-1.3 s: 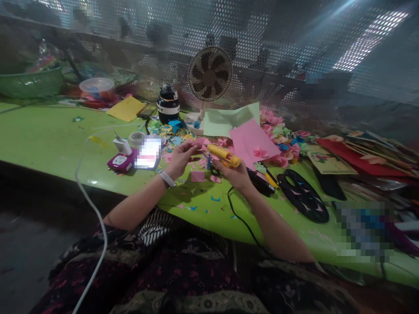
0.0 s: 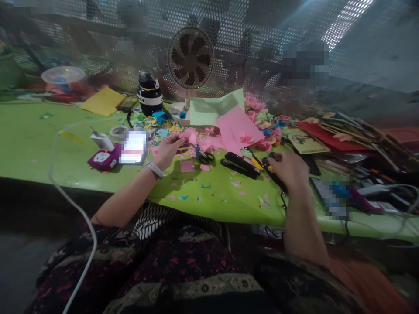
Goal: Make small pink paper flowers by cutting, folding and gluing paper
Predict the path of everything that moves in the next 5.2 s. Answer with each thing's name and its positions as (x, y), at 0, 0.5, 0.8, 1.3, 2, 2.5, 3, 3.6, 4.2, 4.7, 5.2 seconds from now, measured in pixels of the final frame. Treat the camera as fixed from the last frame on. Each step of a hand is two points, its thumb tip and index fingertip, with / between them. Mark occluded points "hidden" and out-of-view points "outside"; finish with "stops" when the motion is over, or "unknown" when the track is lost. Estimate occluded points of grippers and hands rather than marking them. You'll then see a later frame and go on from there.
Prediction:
yellow hot glue gun: (275, 163) (282, 172) stops
pink paper flower: (190, 137) (192, 139) (194, 141) (195, 141) (196, 141) (196, 142) (196, 142) (196, 143) (197, 147) stops
small folded pink paper petal: (205, 167) (204, 169) (198, 142) hidden hidden hidden hidden hidden hidden hidden hidden
left hand: (188, 138)/(186, 140) (191, 138)/(189, 140) (193, 140)/(190, 142) (196, 141)/(192, 140) (195, 141)/(191, 139) (194, 141)/(191, 137) (195, 142)/(191, 137) (195, 142)/(191, 137) (199, 148)/(196, 136) (196, 145)/(194, 148) (196, 144)/(194, 148)
right hand: (263, 160)/(268, 163) (200, 169)/(207, 168) (197, 145)/(202, 148) (200, 137)/(204, 140) (197, 138)/(202, 133) (197, 140)/(200, 133) (197, 140)/(200, 135) (197, 140)/(200, 135) (197, 146)/(201, 147) stops

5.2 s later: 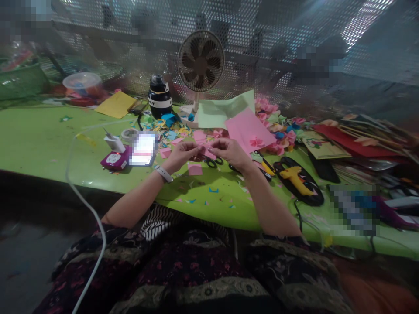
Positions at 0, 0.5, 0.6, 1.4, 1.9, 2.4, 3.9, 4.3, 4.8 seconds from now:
black stapler: (263, 174) (263, 174) (263, 174) (263, 174) (263, 174) (263, 174) (245, 168) (231, 175) (231, 175)
pink paper flower: (206, 151) (206, 151) (206, 151) (209, 155) (206, 152) (207, 153) (210, 167) (211, 167) (214, 174)
left hand: (205, 148)/(202, 151) (205, 148)/(202, 151) (204, 148)/(203, 150) (208, 154)/(206, 154) (207, 153)/(204, 157) (208, 154)/(205, 157) (212, 166)/(204, 167) (212, 168)/(207, 169) (216, 172)/(212, 174)
right hand: (206, 151)/(210, 150) (206, 150)/(210, 150) (207, 151)/(210, 149) (209, 156)/(212, 155) (207, 152)/(210, 151) (207, 154)/(211, 153) (241, 171)/(242, 166) (227, 178)/(228, 173) (226, 177)/(226, 171)

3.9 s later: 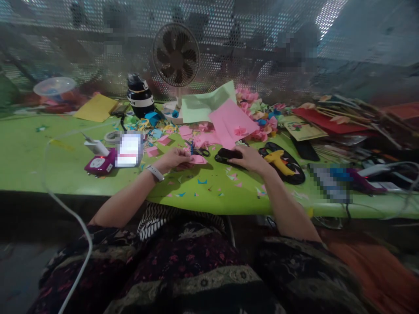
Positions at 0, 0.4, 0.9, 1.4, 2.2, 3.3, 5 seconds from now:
black stapler: (230, 157) (217, 165) (217, 165) (216, 166) (214, 168) stops
left hand: (198, 159)/(191, 161) (200, 161)/(195, 162) (204, 164)/(200, 167) (203, 165)/(200, 166) (203, 165)/(201, 167) (202, 164)/(201, 167) (211, 146)/(211, 146)
right hand: (228, 161)/(229, 156) (215, 168)/(216, 164) (213, 168)/(213, 163) unknown

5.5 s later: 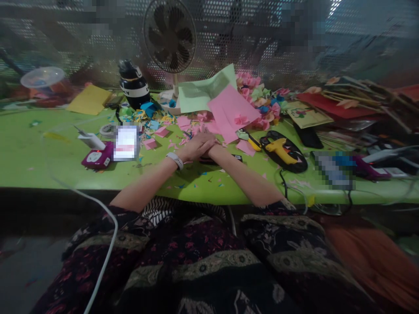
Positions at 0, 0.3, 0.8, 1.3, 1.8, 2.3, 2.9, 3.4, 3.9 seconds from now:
black stapler: (211, 160) (211, 159) (219, 155) (225, 153) stops
pink paper flower: hidden hidden (200, 158) (203, 150) (199, 133) (199, 132) (199, 131) (198, 132) (197, 135)
left hand: (214, 140)/(219, 146) (214, 143)/(219, 145) (198, 150)/(200, 149) (202, 152)/(198, 151) (197, 131)/(194, 133) (195, 130)/(195, 132) (195, 130)/(194, 132) (196, 132)/(195, 125) (197, 135)/(197, 125)

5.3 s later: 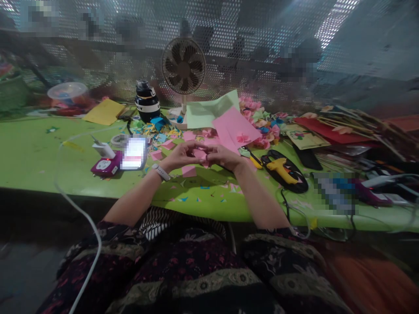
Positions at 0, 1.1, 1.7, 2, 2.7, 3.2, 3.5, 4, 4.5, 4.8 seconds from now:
pink paper flower: (201, 155) (201, 155) (202, 142) (202, 140) (202, 143) (201, 144) stops
left hand: (205, 162)/(207, 150) (205, 159)/(204, 150) (203, 154)/(200, 137) (200, 148)/(199, 134) (198, 146)/(199, 139) (197, 145)/(199, 139) (198, 147)/(200, 141) (198, 147)/(198, 140) (198, 144)/(198, 141) (199, 146)/(199, 143)
right hand: (204, 161)/(194, 152) (202, 159)/(198, 155) (200, 147)/(206, 147) (195, 147)/(201, 149) (203, 142)/(205, 143) (202, 144)/(206, 145) (203, 146)/(206, 136) (203, 145)/(201, 144) (202, 145)/(199, 143) (201, 146)/(197, 146)

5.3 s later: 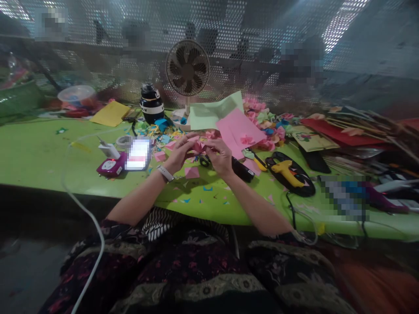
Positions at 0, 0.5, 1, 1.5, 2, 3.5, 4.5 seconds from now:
left hand: (197, 140)/(198, 137) (198, 141)/(196, 148) (197, 141)/(195, 147) (197, 144)/(197, 145) (197, 143)/(198, 146) (200, 145)/(200, 135) (202, 145)/(200, 143)

